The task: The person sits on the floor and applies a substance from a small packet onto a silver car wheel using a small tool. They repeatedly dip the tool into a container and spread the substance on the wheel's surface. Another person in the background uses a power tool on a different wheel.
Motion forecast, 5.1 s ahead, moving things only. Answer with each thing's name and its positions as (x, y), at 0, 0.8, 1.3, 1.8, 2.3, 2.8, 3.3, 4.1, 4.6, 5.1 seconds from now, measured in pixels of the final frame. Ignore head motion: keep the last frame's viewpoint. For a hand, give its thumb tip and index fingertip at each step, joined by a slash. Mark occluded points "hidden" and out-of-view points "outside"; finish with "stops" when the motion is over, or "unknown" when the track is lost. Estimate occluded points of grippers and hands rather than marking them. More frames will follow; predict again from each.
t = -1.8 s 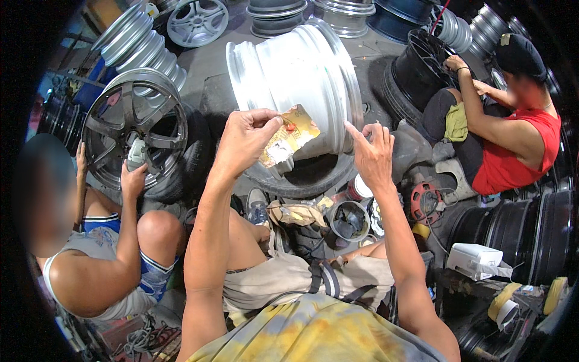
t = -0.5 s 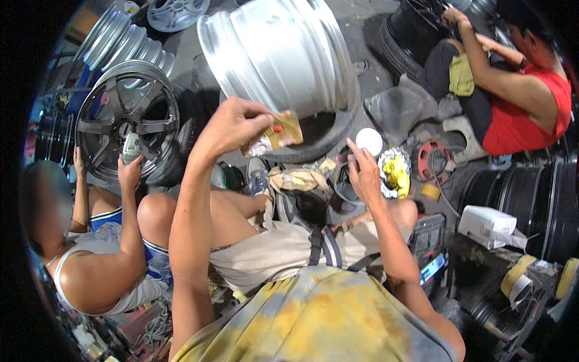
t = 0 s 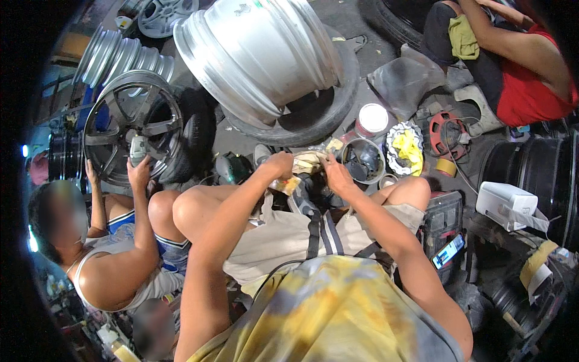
gold card packet with putty: (285, 185) (275, 113) (240, 91) (245, 85) (282, 78) (294, 86) (301, 80) (311, 80) (304, 76) (306, 74)
small yellow-handled knife: hidden hidden (324, 151) (333, 140) (355, 113) (352, 116) (344, 135) (355, 125) (335, 126) (333, 118)
left hand: (287, 175)/(286, 166) (266, 100)/(270, 104) (226, 80)/(234, 79) (228, 76)/(237, 74) (265, 66)/(275, 65) (284, 69)/(293, 69) (282, 64)/(290, 61) (291, 62)/(302, 58) (286, 60)/(296, 58) (287, 63)/(297, 63)
right hand: (328, 172)/(326, 165) (323, 164)/(323, 161) (318, 165)/(317, 158) (309, 165)/(307, 163) (354, 115)/(353, 102) (337, 101)/(333, 88) (335, 119)/(332, 105) (340, 115)/(338, 102) (336, 131)/(334, 120) (333, 127)/(331, 112)

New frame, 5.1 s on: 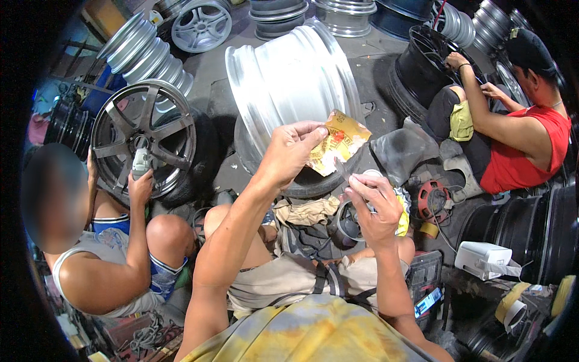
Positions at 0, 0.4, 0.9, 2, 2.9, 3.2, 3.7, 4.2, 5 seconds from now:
gold card packet with putty: (337, 142) (344, 146) (346, 149) (344, 140) (345, 149) (347, 147) (348, 148) (350, 148) (347, 142)
small yellow-handled knife: (355, 184) (365, 197) (374, 196) (358, 180) (372, 177) (371, 198) (374, 182) (383, 179) (370, 177)
left hand: (326, 130)/(331, 129) (330, 130)/(333, 125) (334, 132)/(337, 127) (332, 129)/(337, 128) (336, 136)/(339, 132) (336, 134)/(338, 128) (336, 133)/(340, 128) (337, 133)/(342, 128) (334, 127)/(338, 123)
right hand: (352, 190)/(355, 179) (360, 194)/(362, 184) (363, 190)/(365, 181) (354, 185)/(357, 171) (366, 176)/(364, 163) (366, 189)/(362, 177) (368, 185)/(368, 173) (372, 182)/(370, 172) (366, 182)/(367, 173)

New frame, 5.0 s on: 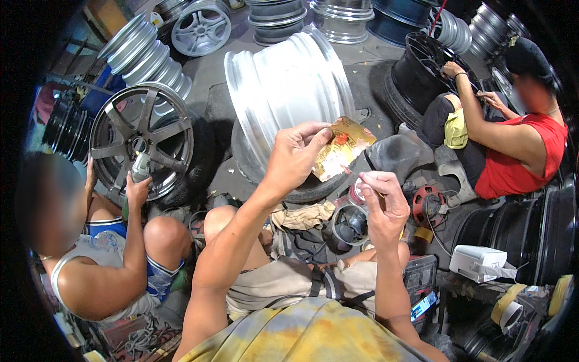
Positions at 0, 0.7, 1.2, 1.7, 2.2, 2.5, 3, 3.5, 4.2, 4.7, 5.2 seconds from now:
gold card packet with putty: (342, 148) (343, 147) (343, 150) (346, 155) (343, 147) (335, 145) (340, 150) (344, 153) (327, 135) (308, 130) (276, 159)
small yellow-handled knife: (365, 182) (363, 191) (364, 189) (358, 182) (356, 179) (353, 191) (360, 192) (351, 190) (345, 195) (315, 226) (285, 222)
left hand: (329, 133)/(333, 129) (328, 132)/(332, 126) (330, 135)/(334, 130) (337, 140)/(342, 137) (331, 134)/(337, 132) (324, 131)/(331, 129) (328, 135)/(333, 130) (334, 137)/(338, 134) (315, 123)/(318, 120) (296, 119)/(297, 117) (275, 149)/(276, 152)
right hand: (360, 187)/(362, 178) (357, 192)/(358, 183) (357, 190)/(356, 182) (361, 184)/(357, 178) (356, 186)/(358, 176) (355, 197)/(357, 188) (355, 191)/(357, 183) (353, 192)/(350, 187) (346, 199)/(348, 191) (313, 225)/(315, 225) (278, 227)/(283, 220)

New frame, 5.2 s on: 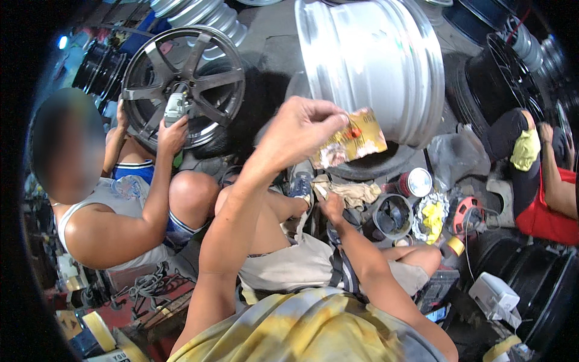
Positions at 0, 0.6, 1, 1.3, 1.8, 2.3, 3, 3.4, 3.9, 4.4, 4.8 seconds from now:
gold card packet with putty: (350, 138) (390, 192) (419, 178) stops
small yellow-handled knife: (325, 194) (373, 206) (359, 236) (378, 224) (383, 226) (379, 221) (353, 305) (355, 314) (356, 232) hidden hidden
beige rag: (348, 192) (361, 199) (354, 230) (366, 204) (364, 199) (373, 211) (365, 272) (352, 281) (341, 215) (342, 192) (342, 191)
left hand: (343, 122)/(342, 125) (386, 180)/(385, 175) (409, 174)/(405, 172) (377, 184)/(352, 191) (364, 199)/(359, 206) (369, 229)/(376, 222) (349, 314)/(348, 304) (344, 327)/(341, 319) (327, 235)/(319, 225) (360, 228)/(358, 219) (357, 224)/(355, 214)
right hand: (317, 197)/(323, 191) (364, 207)/(364, 197) (351, 240)/(353, 234) (367, 225)/(367, 224) (375, 227)/(378, 230) (376, 229)/(378, 221) (352, 312)/(348, 304) (360, 325)/(354, 315) (363, 227)/(361, 232) (388, 205)/(387, 206) (429, 169)/(432, 168)

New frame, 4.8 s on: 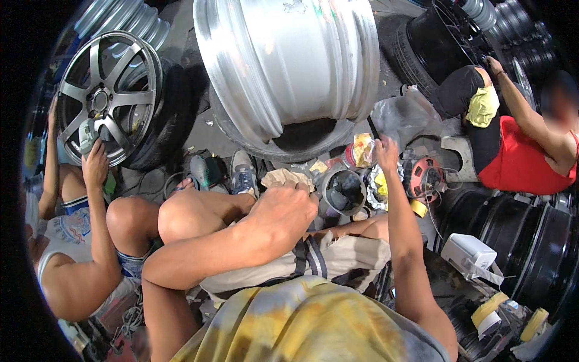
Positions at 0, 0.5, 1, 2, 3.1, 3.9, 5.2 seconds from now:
gold card packet with putty: (363, 149) (374, 146) (390, 162) (336, 92) (193, 8) (210, 7) (219, 10)
left hand: (305, 219)/(301, 208) (318, 177)/(309, 171) (369, 161)/(365, 160) (308, 81)/(305, 85) (165, 26)/(172, 27) (182, 22)/(188, 22) (190, 23)/(199, 25)
right hand: (379, 140)/(382, 138) (389, 130)/(386, 133) (431, 146)/(424, 145) (373, 137)/(352, 111) (337, 26)/(313, 16) (325, 20)/(302, 10) (342, 30)/(320, 19)

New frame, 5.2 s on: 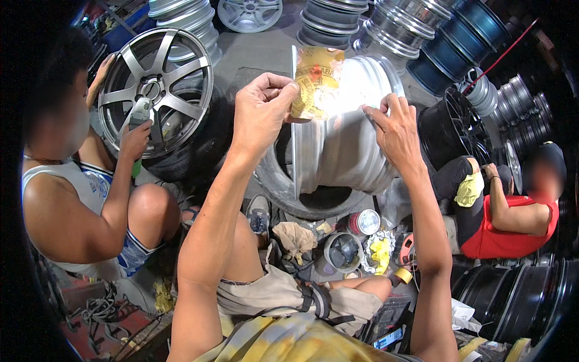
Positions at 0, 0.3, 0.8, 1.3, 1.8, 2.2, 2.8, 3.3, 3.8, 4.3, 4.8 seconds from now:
gold card packet with putty: (317, 83) (321, 91) (313, 85) (313, 84) (316, 88) (318, 88) (320, 92) (325, 93) (328, 91) (321, 87) (319, 86)
left hand: (298, 84)/(298, 86) (305, 90)/(303, 94) (293, 84)/(293, 87) (294, 83)/(294, 86) (297, 86)/(296, 88) (298, 87)/(297, 90) (300, 90)/(300, 95) (304, 91)/(304, 95) (310, 89)/(309, 92) (303, 84)/(303, 88) (299, 86)/(298, 91)
right hand: (380, 121)/(368, 110) (385, 127)/(368, 110) (379, 127)/(364, 116) (382, 113)/(369, 102) (377, 110)/(363, 99) (380, 111)/(368, 99) (377, 110)/(365, 98) (380, 118)/(365, 104) (373, 110)/(357, 100) (382, 117)/(368, 103) (379, 123)/(368, 110)

